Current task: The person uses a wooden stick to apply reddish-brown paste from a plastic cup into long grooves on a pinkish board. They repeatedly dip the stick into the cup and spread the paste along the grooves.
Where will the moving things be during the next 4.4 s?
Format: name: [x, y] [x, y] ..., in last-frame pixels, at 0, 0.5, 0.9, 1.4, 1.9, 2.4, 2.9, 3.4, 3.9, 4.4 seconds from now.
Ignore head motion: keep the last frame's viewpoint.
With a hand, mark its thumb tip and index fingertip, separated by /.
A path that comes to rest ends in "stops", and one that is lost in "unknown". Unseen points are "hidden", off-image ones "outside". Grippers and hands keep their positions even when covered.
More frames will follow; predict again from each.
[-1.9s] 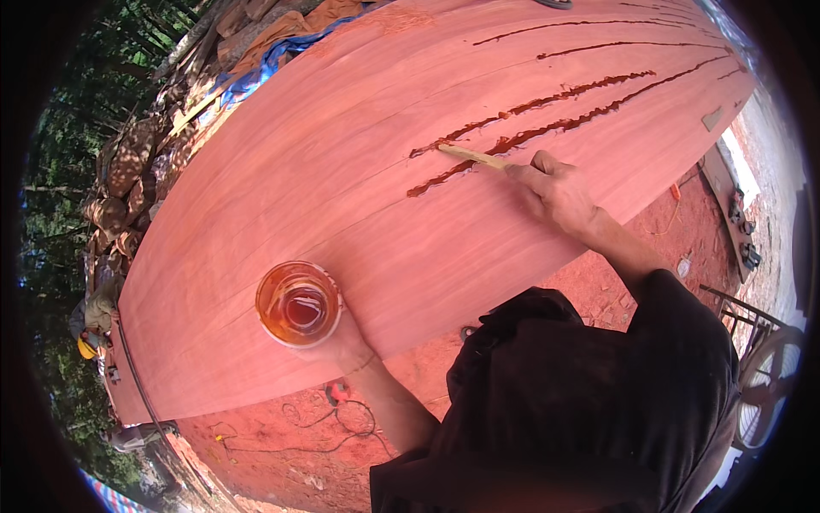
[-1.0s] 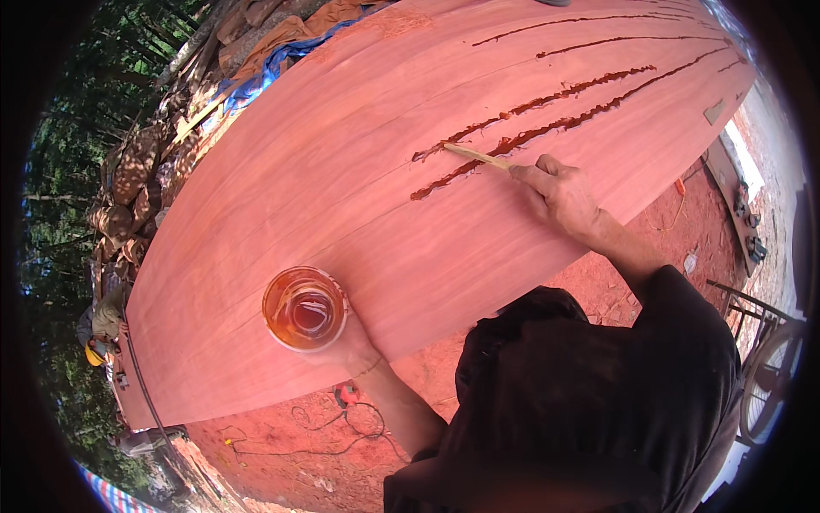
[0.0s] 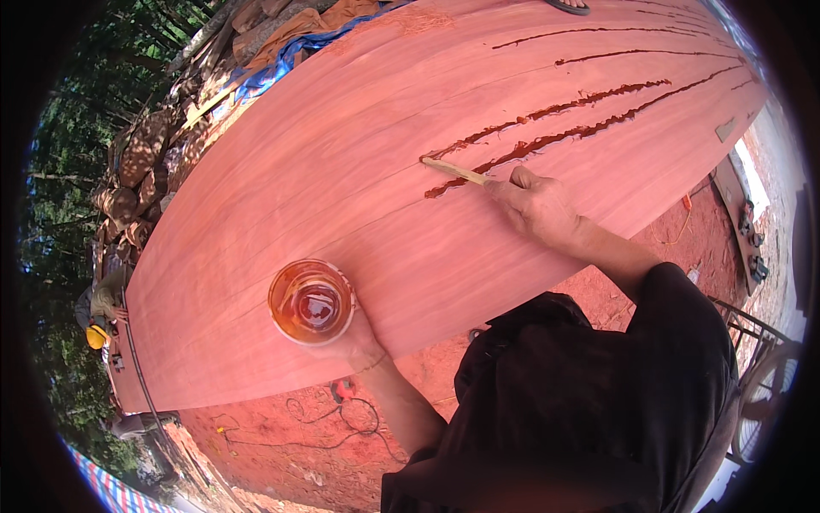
wooden stick: [459, 172] [451, 174] [486, 174] [459, 180] [442, 192] [475, 181] [454, 194] [444, 184] [459, 187] [445, 184]
right hand: [506, 196]/[491, 182] [499, 201]/[486, 187] [526, 188]/[517, 178] [497, 200]/[488, 186] [489, 226]/[475, 207] [513, 205]/[504, 196] [488, 221]/[481, 210] [485, 208]/[474, 195] [493, 206]/[485, 200] [490, 211]/[478, 198]

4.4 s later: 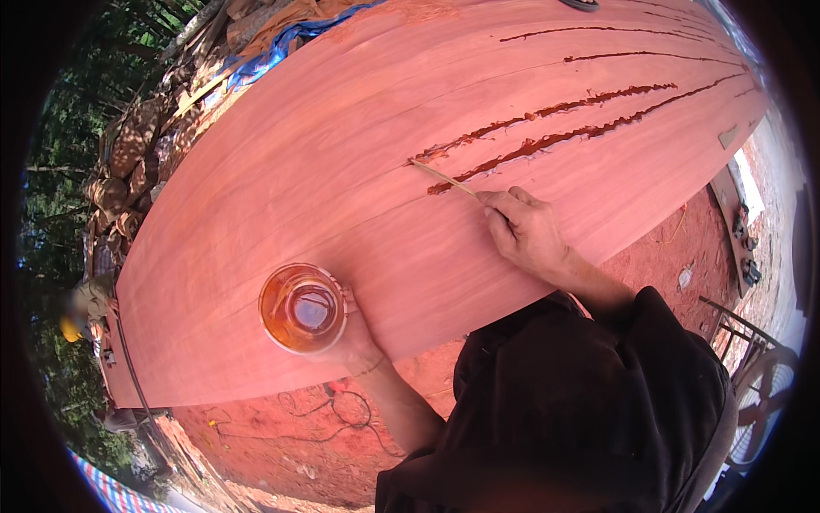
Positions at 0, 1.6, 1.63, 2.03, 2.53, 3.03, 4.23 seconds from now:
wooden stick: [448, 181] [540, 164] [538, 165] [504, 176] [495, 178] [451, 193] [450, 173]
right hand: [494, 211]/[482, 197] [577, 193]/[568, 188] [574, 193]/[564, 188] [543, 200]/[534, 193] [532, 205]/[525, 196] [485, 215]/[478, 207] [508, 202]/[488, 185]

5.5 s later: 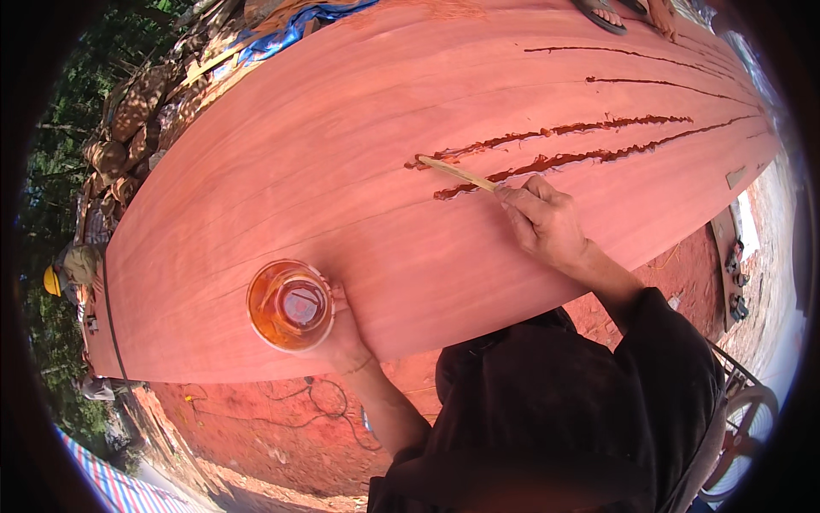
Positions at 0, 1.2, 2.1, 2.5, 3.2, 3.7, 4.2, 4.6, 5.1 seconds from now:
plastic cup of reddish-brown paste: [291, 305] [248, 241] [274, 241] [289, 248] [283, 257] [272, 258] [281, 250] [271, 240] [248, 235]
wooden stick: [460, 173] [428, 185] [272, 251] [267, 268] [296, 261] [302, 285] [301, 285] [314, 267] [427, 207]
left hand: [269, 323]/[284, 277] [210, 256]/[225, 224] [235, 240]/[250, 215] [251, 231]/[268, 220] [232, 242]/[266, 212] [215, 265]/[247, 219] [231, 261]/[255, 213] [228, 254]/[242, 226] [215, 252]/[227, 212]
right hand: [509, 207]/[497, 192] [485, 228]/[478, 214] [321, 250]/[300, 240] [311, 265]/[296, 257] [339, 255]/[328, 248] [343, 292]/[336, 291] [339, 291]/[334, 294] [358, 277]/[356, 282] [470, 230]/[464, 225]

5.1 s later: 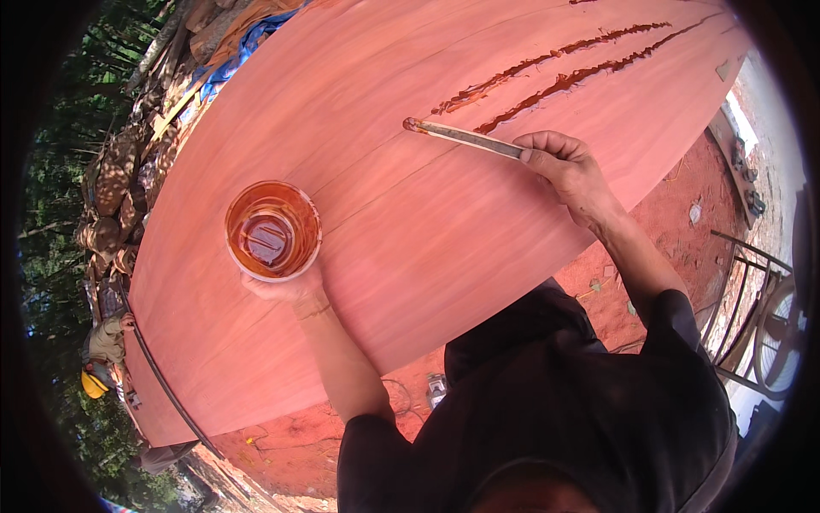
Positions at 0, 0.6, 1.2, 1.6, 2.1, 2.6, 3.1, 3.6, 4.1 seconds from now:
wooden stick: [469, 139] [486, 123] [472, 140] [466, 135] [490, 140] [456, 143] [461, 134] [470, 130] [452, 140]
right hand: [520, 150]/[511, 148] [534, 146]/[524, 134] [517, 177]/[509, 164] [514, 170]/[508, 159] [531, 177]/[526, 166] [502, 192]/[492, 173] [509, 171]/[503, 162] [524, 157]/[511, 143] [502, 186]/[495, 170]

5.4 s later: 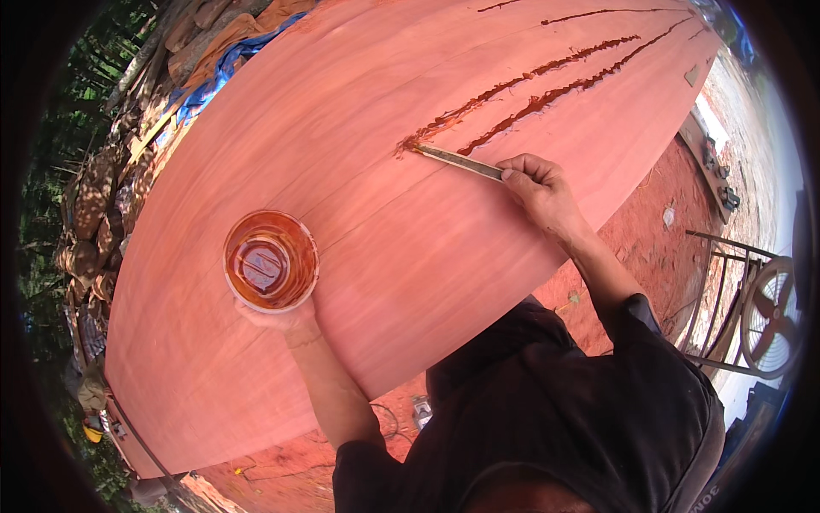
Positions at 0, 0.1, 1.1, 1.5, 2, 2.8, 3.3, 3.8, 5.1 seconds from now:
plastic cup of reddish-brown paste: [272, 260] [270, 260] [268, 261] [271, 261] [297, 263] [296, 261] [300, 270] [309, 272] [303, 264]
wooden stick: [461, 162] [468, 155] [478, 156] [484, 155] [391, 250] [311, 258] [311, 281] [330, 287] [321, 273]
left hand: [229, 293]/[233, 248] [229, 292]/[234, 246] [232, 290]/[232, 246] [230, 289]/[236, 242] [243, 280]/[256, 252] [249, 267]/[262, 234] [262, 270]/[269, 239] [251, 266]/[276, 239] [243, 269]/[269, 236]
right hand: [505, 172]/[495, 173] [512, 168]/[502, 169] [517, 190]/[512, 181] [538, 192]/[520, 181] [483, 235]/[454, 233] [390, 240]/[344, 232] [387, 257]/[345, 252] [399, 270]/[371, 257] [392, 286]/[372, 261]

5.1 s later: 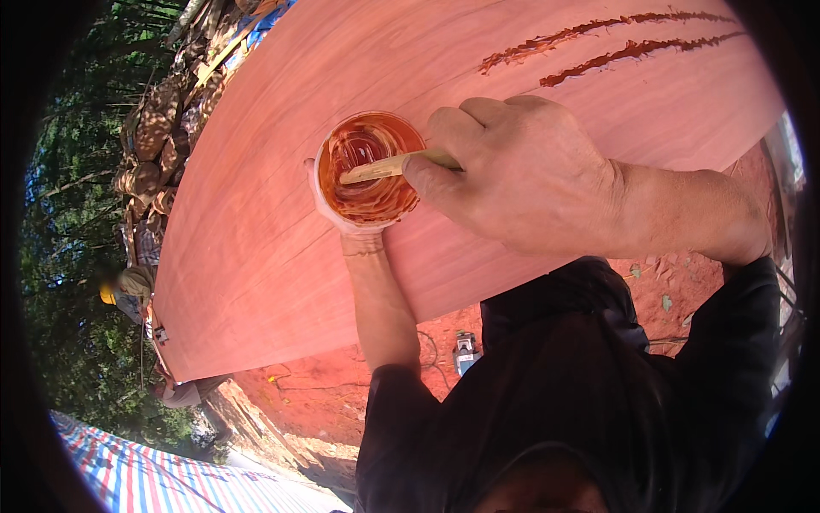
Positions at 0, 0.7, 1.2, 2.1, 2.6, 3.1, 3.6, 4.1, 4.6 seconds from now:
plastic cup of reddish-brown paste: [370, 169] [376, 167] [369, 166] [355, 167] [357, 169] [351, 169] [340, 168] stops
wooden stick: [387, 168] [404, 170] [427, 141] [402, 181] [399, 206] [457, 159] [579, 109] [579, 97] [576, 94]
left hand: [305, 169]/[337, 138] [297, 167]/[340, 128] [291, 181]/[329, 132] [286, 199]/[304, 146] [287, 202]/[308, 145] [283, 195]/[301, 145] stops
right hand: [464, 193]/[446, 162] [478, 176]/[460, 155] [519, 147]/[480, 125] [480, 195]/[459, 176] [466, 208]/[444, 201] [530, 173]/[511, 172] [633, 125]/[619, 124] [631, 110]/[619, 106] [635, 110]/[621, 98]

